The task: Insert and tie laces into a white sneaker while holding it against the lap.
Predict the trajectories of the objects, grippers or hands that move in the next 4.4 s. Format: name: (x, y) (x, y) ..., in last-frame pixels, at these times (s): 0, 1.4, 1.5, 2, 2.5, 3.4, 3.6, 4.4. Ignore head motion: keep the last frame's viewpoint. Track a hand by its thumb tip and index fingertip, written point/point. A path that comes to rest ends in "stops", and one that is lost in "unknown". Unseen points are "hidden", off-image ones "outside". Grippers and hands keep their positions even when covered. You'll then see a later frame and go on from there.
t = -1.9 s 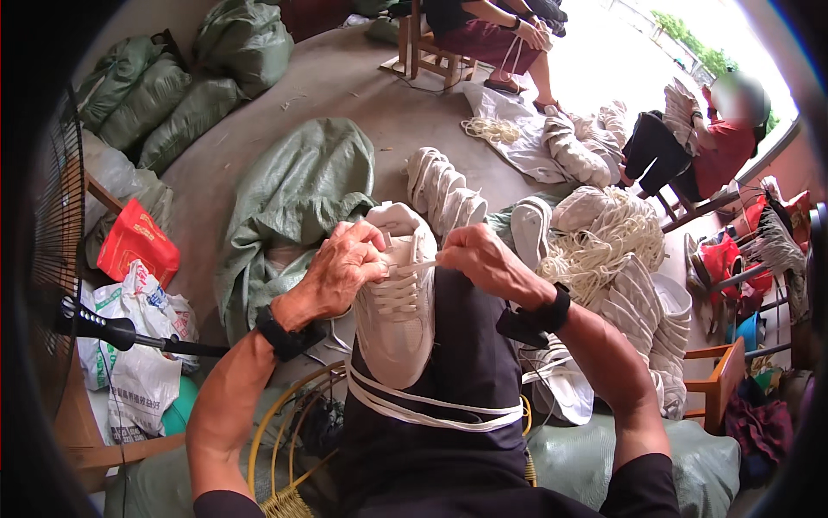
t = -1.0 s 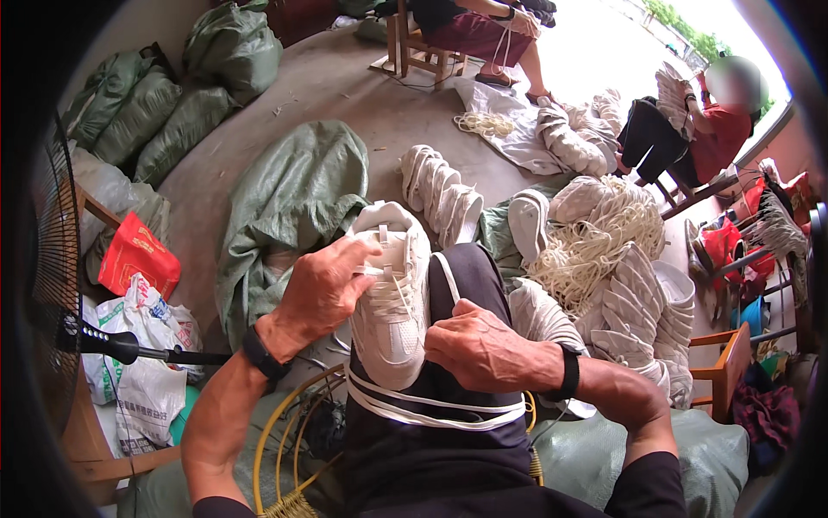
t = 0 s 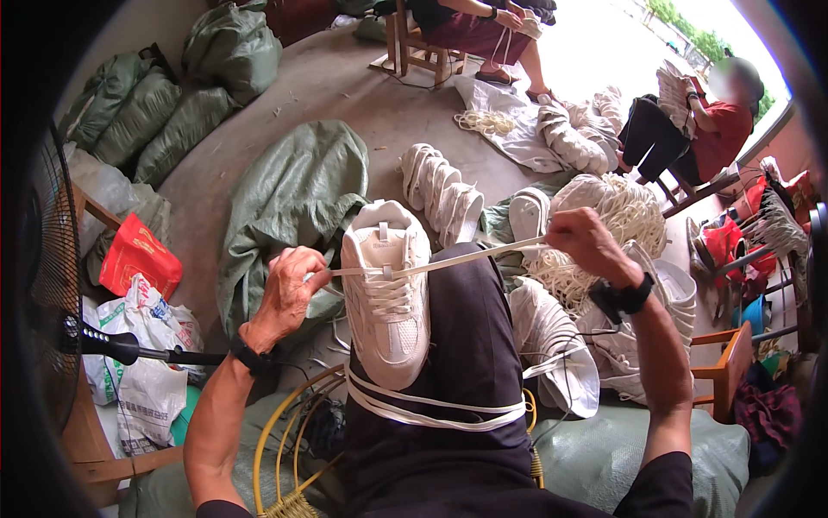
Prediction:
flat white shoelace: (395, 275) (380, 279) (375, 278) (378, 283) (386, 283) stops
left hand: (328, 279)/(322, 277) (162, 330)/(163, 334) (155, 344)/(156, 345) (209, 300)/(212, 290) (332, 276)/(339, 284) (346, 282)/(345, 277) (352, 286)/(351, 284) (358, 275)/(353, 272)
right hand: (549, 241)/(557, 242) (452, 243)/(450, 242) (424, 266)/(425, 262) (424, 270)/(430, 267) (417, 272)/(423, 269) (420, 270)/(426, 270) (421, 269)/(426, 270) (423, 270)/(424, 259)

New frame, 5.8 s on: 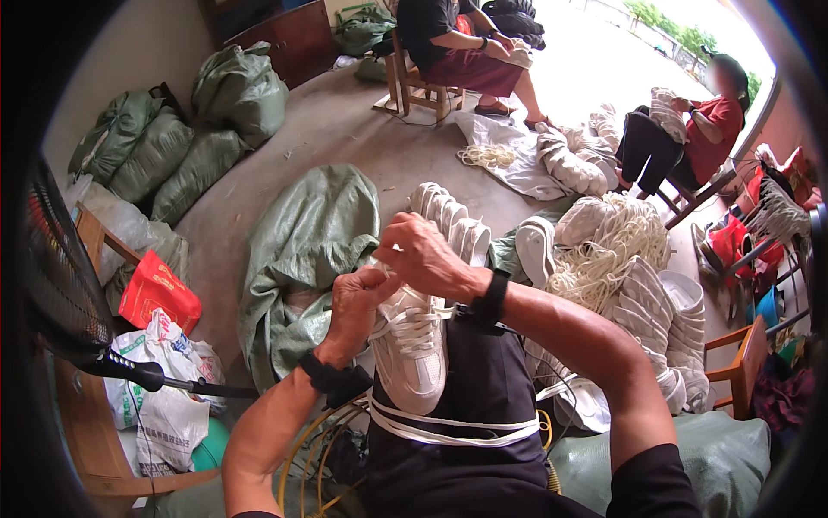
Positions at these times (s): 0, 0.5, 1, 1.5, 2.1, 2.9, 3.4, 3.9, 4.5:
flat white shoelace: (413, 324) (410, 324) (407, 331) (422, 306) (419, 305) (436, 305) (419, 309) (398, 307) (419, 303)
left hand: (402, 283)/(398, 291) (389, 278)/(389, 286) (382, 263)/(383, 278) (390, 269)/(388, 281) (378, 319)/(377, 328) (378, 297)/(380, 294) (388, 289)/(384, 284) (190, 297)/(188, 299) (391, 306)/(391, 291)
right hand: (383, 264)/(389, 265) (409, 297)/(402, 293) (400, 314)/(394, 306) (587, 206)/(589, 204) (593, 224)/(594, 227) (572, 257)/(573, 256) (456, 314)/(462, 312) (445, 300)/(440, 280) (539, 273)/(537, 277)

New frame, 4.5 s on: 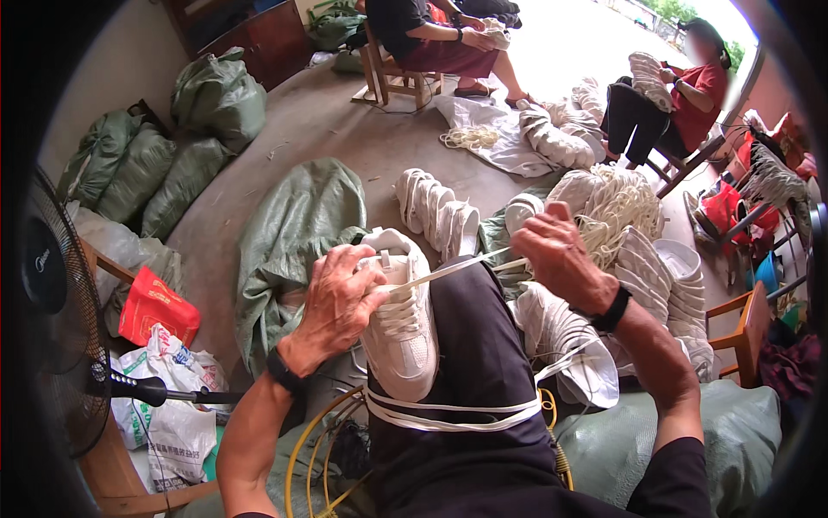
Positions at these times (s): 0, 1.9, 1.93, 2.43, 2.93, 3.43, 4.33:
flat white shoelace: (405, 289) (386, 298) (385, 298) (387, 301) (391, 302) stops
left hand: (377, 295)/(375, 280) (195, 326)/(197, 326) (191, 330)/(193, 330) (204, 320)/(209, 312) (332, 297)/(338, 303) (358, 302)/(357, 312) (364, 290)/(366, 261)
right hand: (526, 248)/(524, 253) (455, 252)/(448, 250) (444, 259)/(439, 258) (430, 285)/(434, 287) (422, 282)/(433, 284) (422, 284)/(432, 284) (423, 283)/(406, 254)

